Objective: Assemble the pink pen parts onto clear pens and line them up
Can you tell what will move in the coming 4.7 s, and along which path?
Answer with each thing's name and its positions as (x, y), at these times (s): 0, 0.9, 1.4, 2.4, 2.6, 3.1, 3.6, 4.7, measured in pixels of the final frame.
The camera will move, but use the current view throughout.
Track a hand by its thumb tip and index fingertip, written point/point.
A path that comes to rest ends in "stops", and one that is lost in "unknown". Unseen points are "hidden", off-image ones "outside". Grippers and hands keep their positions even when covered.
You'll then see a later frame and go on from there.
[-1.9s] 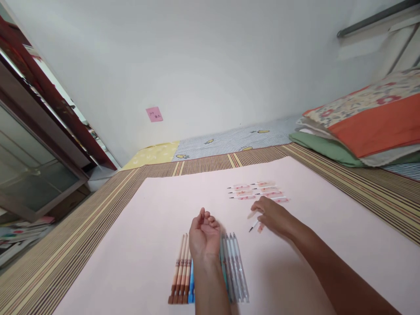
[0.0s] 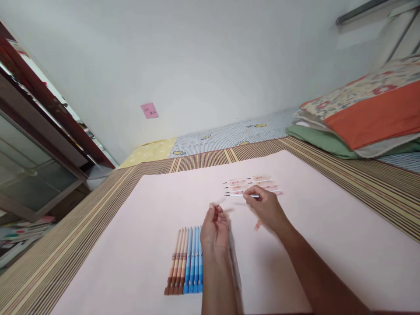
white pen refill with black tip: (242, 195) (240, 194) (242, 193) (235, 194) (234, 195) (233, 195) (225, 195) (229, 198)
clear pink-patterned pen barrel: (258, 225) (258, 225) (258, 225) (258, 225) (258, 225) (258, 225) (260, 222) (252, 193)
left hand: (213, 205)/(213, 205) (214, 205)/(213, 203) (214, 203)/(212, 196) (217, 203)/(213, 196) (218, 202)/(214, 196) (216, 201)/(216, 200) (211, 204)/(213, 204) (212, 203)/(213, 205)
right hand: (244, 196)/(244, 197) (244, 189)/(245, 194) (248, 186)/(246, 193) (242, 188)/(241, 192) (241, 188)/(242, 195) (240, 189)/(242, 197) (266, 217)/(258, 215) (251, 195)/(252, 192)

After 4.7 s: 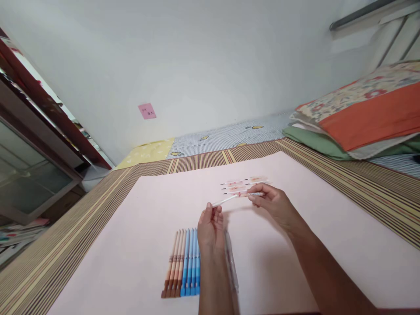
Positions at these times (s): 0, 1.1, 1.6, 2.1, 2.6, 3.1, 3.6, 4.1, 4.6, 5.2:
pale pink pen grip section: (216, 204) (218, 206) (219, 202) (218, 203) (219, 202) (218, 202) (213, 202) (205, 203) stops
clear pink-patterned pen barrel: (249, 194) (243, 203) (243, 201) (243, 200) (244, 200) (243, 201) (238, 203) (227, 206) (228, 216) (225, 224)
left hand: (210, 204)/(211, 206) (217, 206)/(214, 197) (218, 204)/(214, 197) (220, 205)/(215, 197) (219, 204)/(215, 196) (220, 201)/(219, 199) (217, 201)/(216, 199) (205, 203)/(206, 201) (208, 202)/(209, 199) (208, 202)/(209, 201)
right hand: (248, 197)/(249, 194) (242, 201)/(243, 207) (241, 200)/(244, 207) (240, 198)/(245, 207) (241, 197)/(247, 208) (241, 198)/(250, 210) (237, 201)/(243, 209) (241, 194)/(229, 203) (234, 223)/(223, 211) (236, 220)/(228, 209)

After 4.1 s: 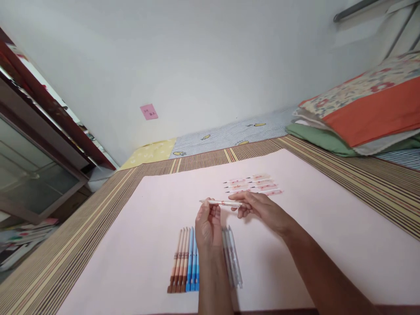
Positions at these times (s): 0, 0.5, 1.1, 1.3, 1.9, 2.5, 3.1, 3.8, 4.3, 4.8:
pale pink pen grip section: (208, 201) (212, 201) (210, 201) (211, 201) (223, 199) (242, 227) (238, 235) (238, 235) (240, 234) (235, 236)
clear pink-patterned pen barrel: (230, 204) (230, 214) (228, 222) (226, 224) (235, 223) (250, 248) (246, 261) (249, 258) (247, 258) (242, 261)
left hand: (207, 201)/(208, 200) (211, 201)/(212, 197) (211, 200)/(211, 200) (212, 200)/(213, 202) (226, 200)/(227, 200) (199, 202)/(200, 202) (201, 203)/(202, 202) stops
right hand: (244, 192)/(231, 201) (237, 221)/(225, 210) (239, 218)/(231, 207) (252, 185)/(253, 174) (236, 230)/(236, 230) (253, 259)/(247, 240) (251, 267)/(246, 258) (255, 267)/(252, 263) (253, 265)/(247, 258) (249, 268)/(244, 263)

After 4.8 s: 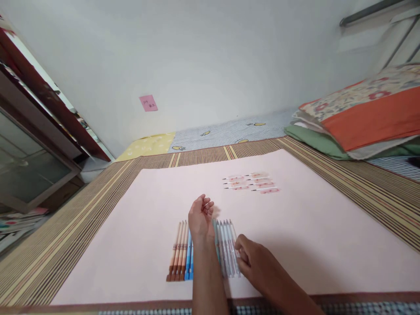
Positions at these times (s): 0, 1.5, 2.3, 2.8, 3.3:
left hand: (202, 197)/(204, 196) (204, 196)/(205, 195) (205, 196)/(206, 195) (177, 227)/(184, 243) unknown
right hand: (245, 259)/(240, 255) (244, 250)/(242, 254) (247, 240)/(236, 224) unknown

